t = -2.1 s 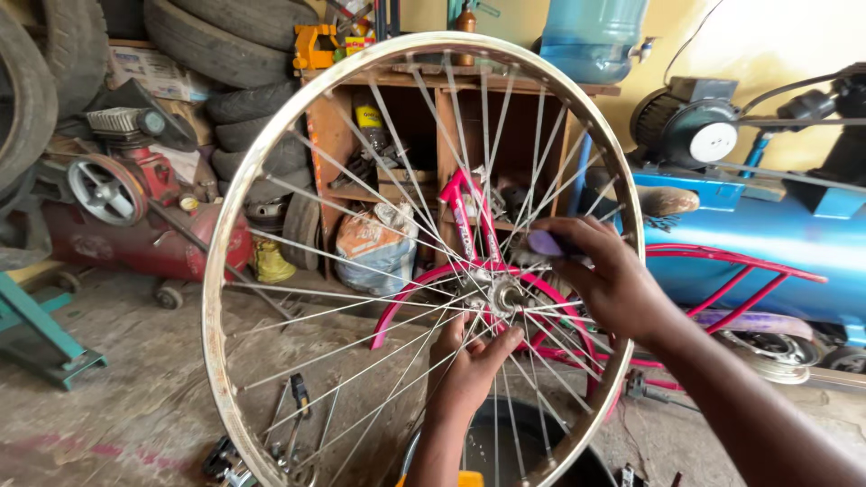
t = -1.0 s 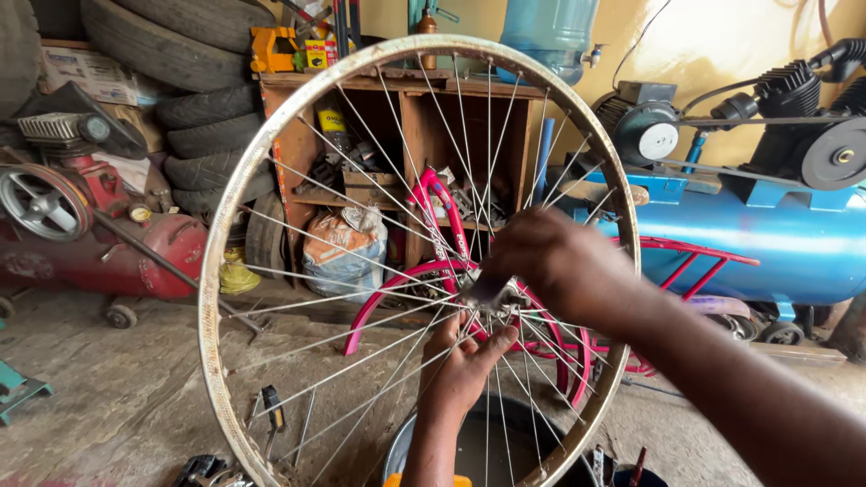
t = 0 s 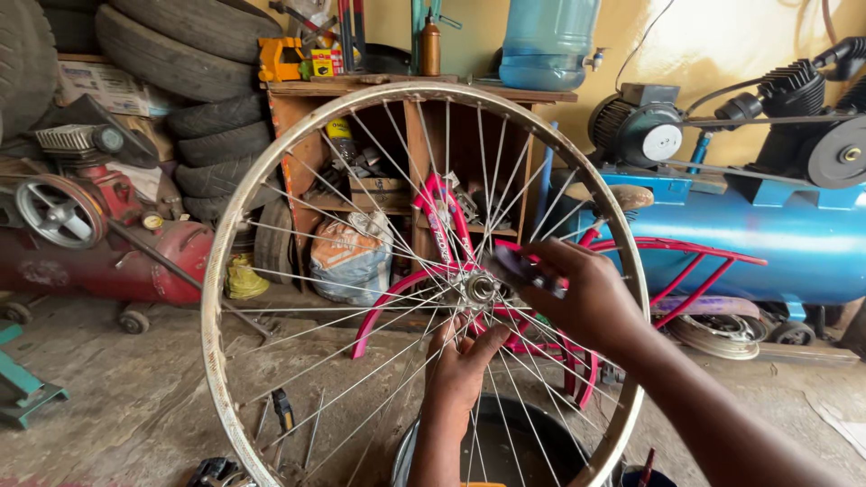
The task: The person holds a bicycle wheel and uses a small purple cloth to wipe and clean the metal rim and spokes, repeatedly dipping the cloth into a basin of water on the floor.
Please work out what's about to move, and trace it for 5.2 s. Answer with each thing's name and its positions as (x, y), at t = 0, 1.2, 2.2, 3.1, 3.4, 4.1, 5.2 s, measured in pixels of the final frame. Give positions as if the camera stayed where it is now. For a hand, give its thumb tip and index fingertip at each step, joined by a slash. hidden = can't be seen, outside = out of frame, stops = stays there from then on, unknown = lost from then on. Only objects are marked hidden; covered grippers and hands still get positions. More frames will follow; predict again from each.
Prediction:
spoked metal bicycle wheel: (474, 287) (431, 291) (431, 295) (447, 303) (444, 303) (421, 297) (441, 274)
small purple scrub brush: (521, 266) (469, 297) (483, 310) (431, 309) (438, 307) (508, 315) (506, 440)
left hand: (506, 326)/(464, 312) (483, 325)/(454, 308) (480, 328)/(456, 318) (495, 345)/(458, 325) (494, 349)/(457, 326) (463, 334)/(440, 315) (501, 298)/(486, 287)
right hand: (517, 295)/(515, 252) (480, 317)/(459, 289) (480, 337)/(465, 294) (471, 282)/(419, 286) (469, 280)/(430, 280) (507, 351)/(500, 301) (523, 467)/(498, 447)

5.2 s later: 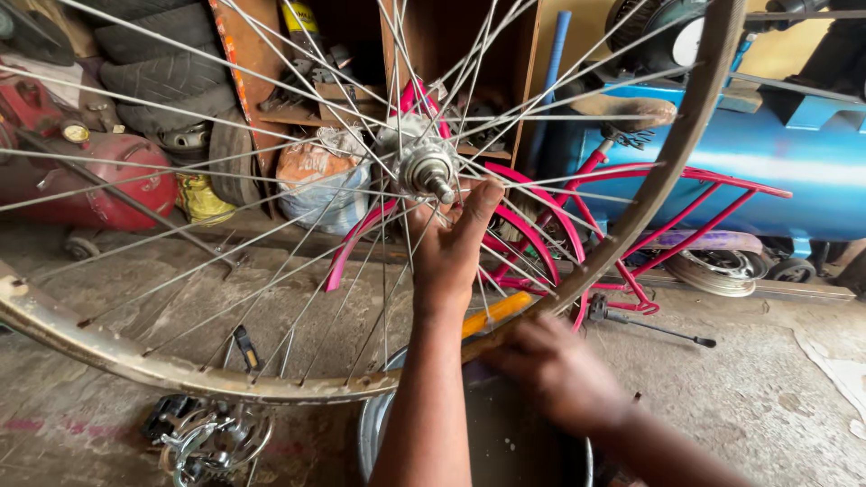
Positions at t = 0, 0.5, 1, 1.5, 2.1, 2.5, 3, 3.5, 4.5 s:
spoked metal bicycle wheel: (417, 160) (387, 177) (370, 175) (372, 167) (407, 139) (414, 148) (334, 279) (314, 353) (290, 378)
small purple scrub brush: (490, 354) (480, 376) (470, 373) (508, 344) (515, 344) (560, 304) (531, 309) (455, 260) (278, 277)
left hand: (492, 190)/(474, 179) (464, 189)/(423, 167) (447, 190)/(426, 173) (448, 191)/(399, 159) (482, 187)/(408, 139) (481, 198)/(413, 148) (391, 290)/(313, 281) (361, 343)/(294, 354) (484, 465)/(462, 437)
right hand: (507, 382)/(480, 361) (503, 387)/(480, 369) (510, 379)/(474, 363) (541, 348)/(501, 335) (542, 347)/(511, 332) (583, 300)/(563, 286) (528, 328)/(536, 295) (447, 280)/(453, 267) (262, 302)/(286, 274)

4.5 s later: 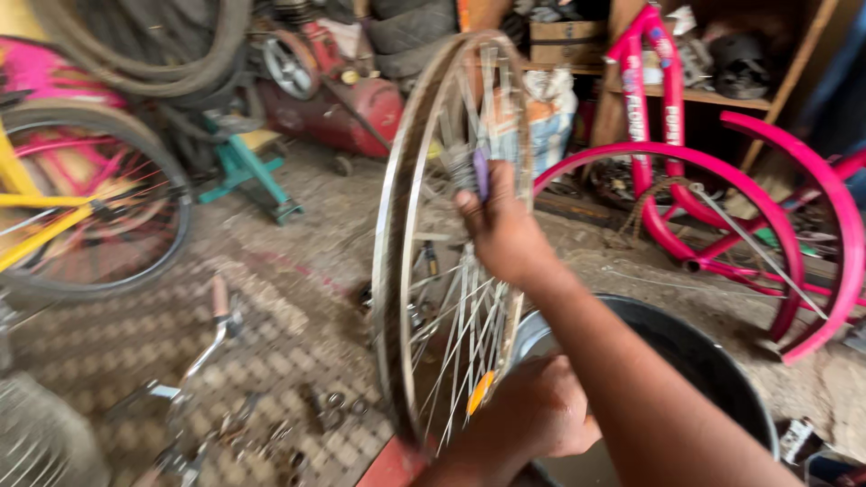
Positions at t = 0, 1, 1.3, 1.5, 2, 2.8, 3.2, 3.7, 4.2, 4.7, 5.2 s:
spoked metal bicycle wheel: (467, 257) (454, 263) (459, 276) (471, 282) (459, 282) (460, 271) (464, 270) (461, 268) (462, 270) stops
small purple scrub brush: (474, 176) (466, 206) (559, 323) (542, 381) (515, 369) (514, 411) (517, 403) (516, 390) (520, 372) (515, 390) (507, 398)
left hand: (623, 393)/(607, 363) (436, 270)/(466, 271) (426, 307)/(465, 279) (458, 325)/(470, 294) (455, 320)/(461, 294) (444, 292)/(467, 286) (448, 292)/(474, 286) (439, 307)/(461, 291) (451, 309)/(474, 293) stops
right hand: (458, 192)/(480, 176) (465, 231)/(478, 213) (546, 320)/(561, 317) (534, 374)/(543, 360) (516, 381)/(523, 356) (511, 414)/(524, 387) (513, 404)/(524, 380) (513, 403)/(526, 379) (514, 374)/(522, 357) (511, 388)/(519, 370) (506, 398)/(514, 376)

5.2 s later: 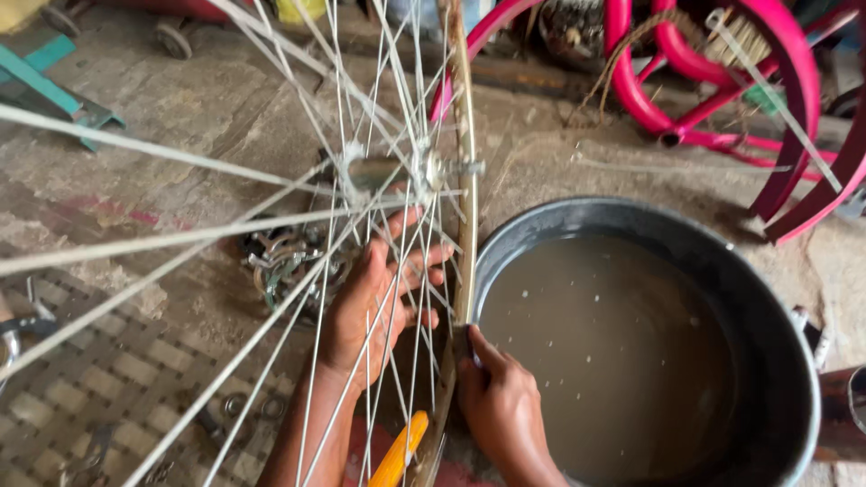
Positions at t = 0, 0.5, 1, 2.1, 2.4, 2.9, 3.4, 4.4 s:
spoked metal bicycle wheel: (387, 173) (399, 155) (378, 165) (394, 157) (416, 142) (356, 161) (361, 163) (378, 166)
small purple scrub brush: (468, 349) (475, 338) (478, 276) (481, 341) (509, 329) (480, 307) (484, 281) (476, 263)
left hand: (370, 251)/(412, 214) (365, 228)/(378, 197) (358, 236)/(374, 194) (356, 223)/(384, 195) (387, 233)/(403, 198) (391, 246)/(391, 209) (393, 247)/(392, 211) (398, 252)/(396, 214)
right hand: (468, 351)/(474, 316) (474, 340)/(477, 312) (470, 287)/(481, 267) (472, 336)/(482, 310) (497, 336)/(501, 308) (475, 313)/(484, 280) (476, 278)/(487, 255) (470, 268)/(476, 246)

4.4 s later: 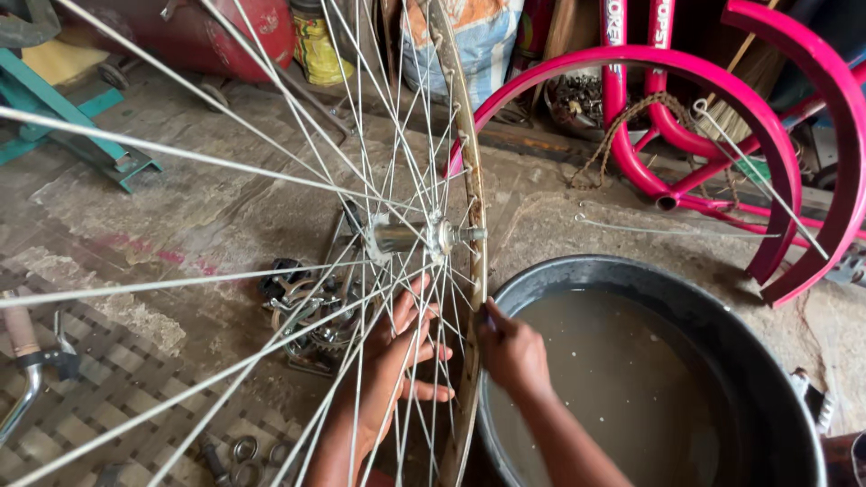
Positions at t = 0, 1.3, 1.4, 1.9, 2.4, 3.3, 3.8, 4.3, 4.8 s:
spoked metal bicycle wheel: (406, 237) (428, 228) (426, 226) (419, 228) (422, 231) (419, 225) (407, 227) (404, 239) (402, 244)
small purple scrub brush: (487, 322) (494, 314) (491, 341) (487, 374) (486, 391) (524, 323) (490, 374) (494, 379) (488, 367)
left hand: (422, 316)/(418, 277) (421, 318)/(435, 278) (418, 313)/(435, 275) (410, 317)/(431, 272) (412, 320)/(433, 277) (396, 303)/(431, 281) (425, 311)/(402, 258) (407, 279)/(430, 277) (405, 284)/(428, 287)
right hand: (482, 327)/(488, 305) (491, 329)/(498, 298) (490, 338)/(492, 342) (487, 368)/(491, 338) (483, 402)/(493, 366) (519, 326)/(525, 298) (485, 391)/(496, 353) (492, 384)/(503, 348) (482, 368)/(494, 336)

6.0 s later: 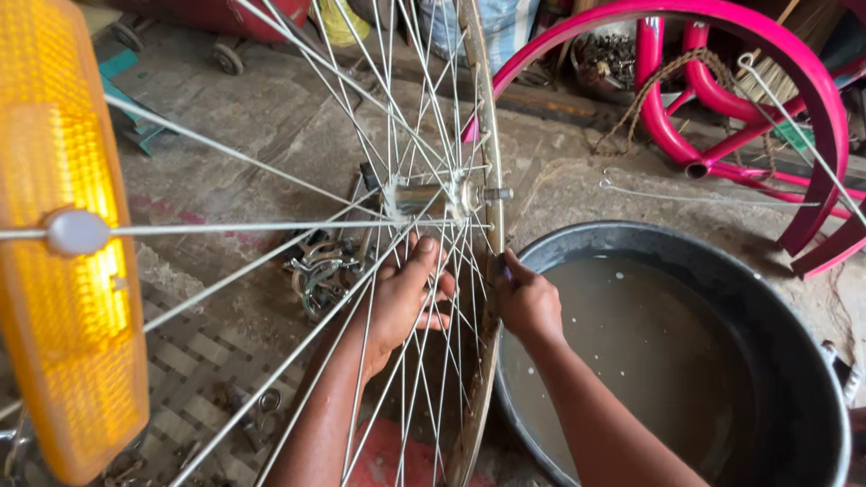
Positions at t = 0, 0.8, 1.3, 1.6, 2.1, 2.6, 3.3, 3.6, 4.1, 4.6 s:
spoked metal bicycle wheel: (426, 199) (419, 199) (412, 195) (412, 193) (417, 192) (416, 194) (408, 196) (418, 194) (425, 195) (413, 199)
small purple scrub brush: (502, 273) (503, 341) (501, 336) (500, 304) (501, 310) (511, 296) (559, 353) (567, 337) (505, 294) (506, 287)
left hand: (430, 244)/(439, 258) (429, 246)/(439, 261) (425, 245)/(436, 253) (426, 241)/(437, 256) (432, 239)/(442, 251) (425, 234)/(448, 257) (386, 237)/(424, 222) (397, 223)/(421, 215) (401, 213)/(430, 215) (390, 217)/(420, 221)
right hand: (500, 275)/(507, 250) (500, 339)/(508, 308) (499, 338)/(507, 306) (494, 307)/(501, 286) (494, 310)/(504, 286) (511, 296)/(508, 275) (552, 354)/(557, 333) (564, 337)/(564, 318) (503, 291)/(511, 271) (505, 288)/(511, 265)

